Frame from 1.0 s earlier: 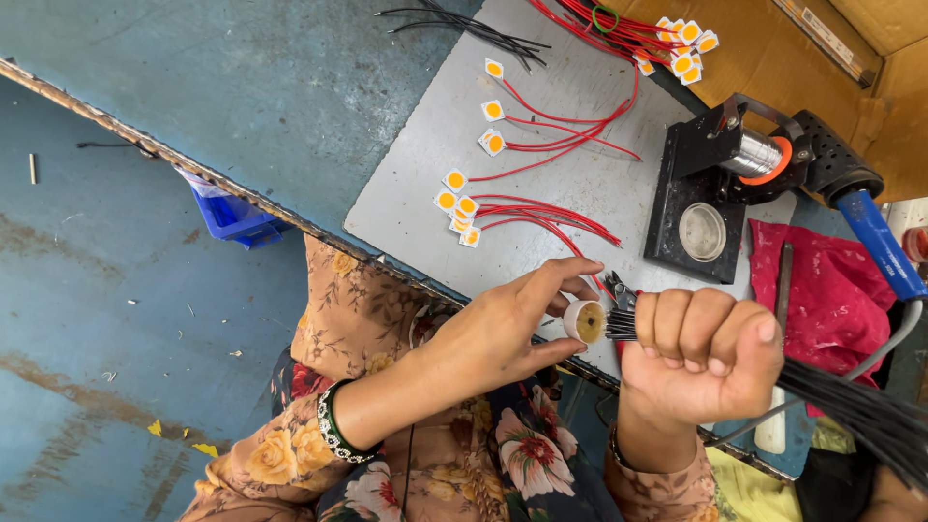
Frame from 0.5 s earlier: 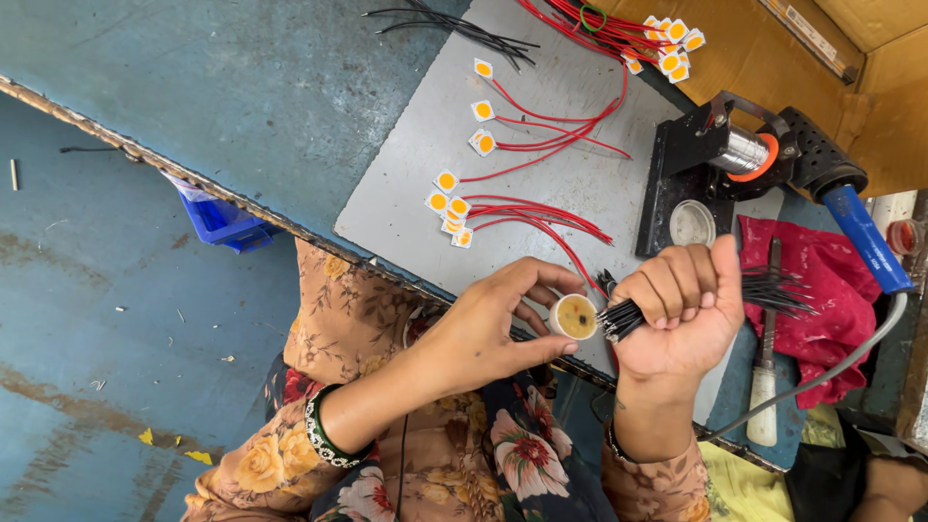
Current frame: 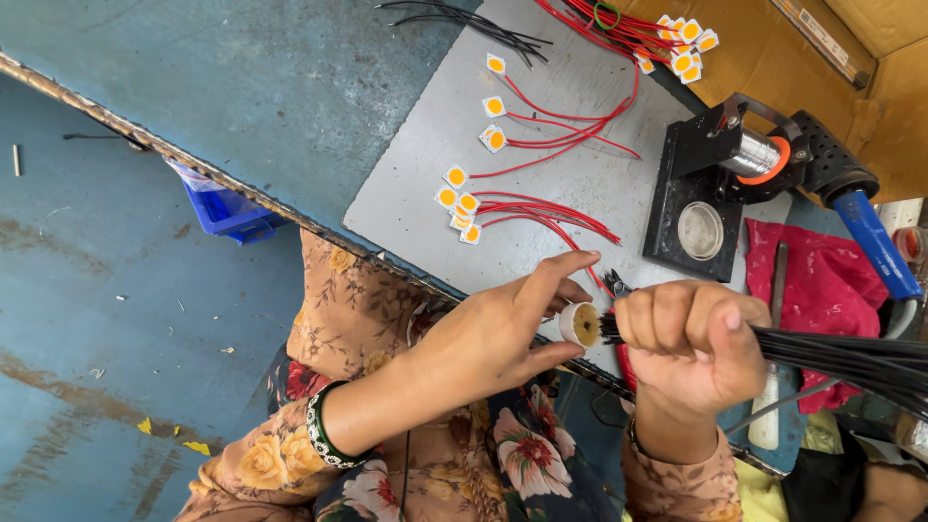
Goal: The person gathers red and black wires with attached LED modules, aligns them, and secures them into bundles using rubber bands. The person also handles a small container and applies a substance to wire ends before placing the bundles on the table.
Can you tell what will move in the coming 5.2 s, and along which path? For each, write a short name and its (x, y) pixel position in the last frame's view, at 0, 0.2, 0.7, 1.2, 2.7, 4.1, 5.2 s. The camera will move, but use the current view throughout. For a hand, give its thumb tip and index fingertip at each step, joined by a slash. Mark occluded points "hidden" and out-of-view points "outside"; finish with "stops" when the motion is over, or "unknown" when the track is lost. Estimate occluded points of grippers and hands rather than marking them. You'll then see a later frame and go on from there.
small white flux container: (581, 323) (581, 326) (583, 331) (588, 323) (593, 307) (597, 319) (601, 331)
thick bundle of black wires: (776, 347) (765, 347) (754, 355) (801, 323) (729, 285) (789, 307) (819, 345)
left hand: (578, 357)/(588, 252) (578, 358)/(595, 252) (581, 361)/(599, 261) (584, 352)/(590, 263) (591, 337)/(593, 253) (603, 352)/(624, 303) (612, 366)/(631, 317)
right hand: (733, 312)/(702, 356) (696, 316)/(680, 357) (652, 331)/(654, 361) (783, 281)/(736, 342) (750, 233)/(724, 298) (797, 261)/(754, 315) (830, 295)/(761, 327)

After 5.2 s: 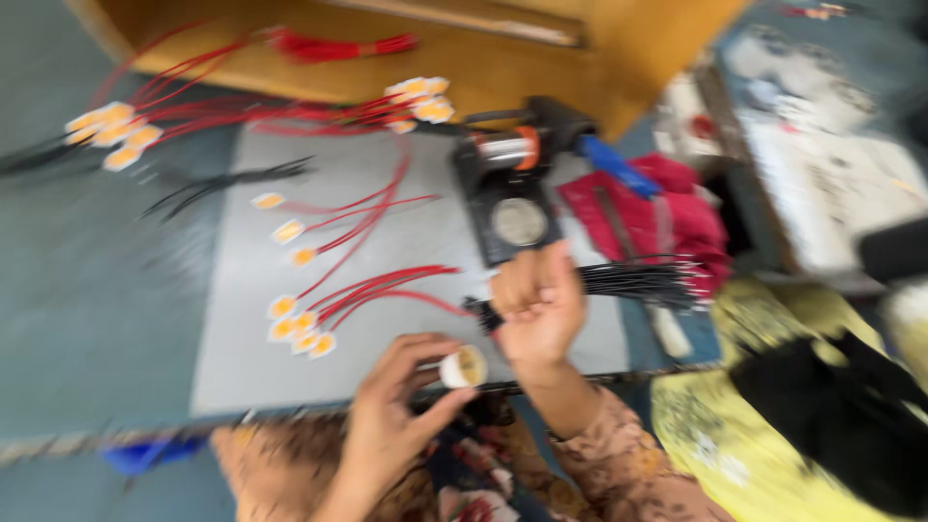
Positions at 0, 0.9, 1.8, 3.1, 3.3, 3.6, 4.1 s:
small white flux container: (463, 367) (461, 344) (460, 333) (518, 249) stops
thick bundle of black wires: (592, 281) (584, 314) (619, 275) (516, 334) (425, 322) (297, 321) (104, 347)
left hand: (474, 395)/(461, 347) (465, 367)/(439, 327) (463, 363)/(443, 316) (448, 267)/(448, 223) (410, 346)/(398, 300) (311, 353)/(322, 346) (99, 379)/(93, 371)
right hand: (572, 242)/(551, 293) (571, 270)/(542, 312) (625, 232)/(580, 284) (506, 300)/(533, 312) (430, 301)/(447, 300) (310, 315)/(311, 297) (151, 356)/(154, 314)

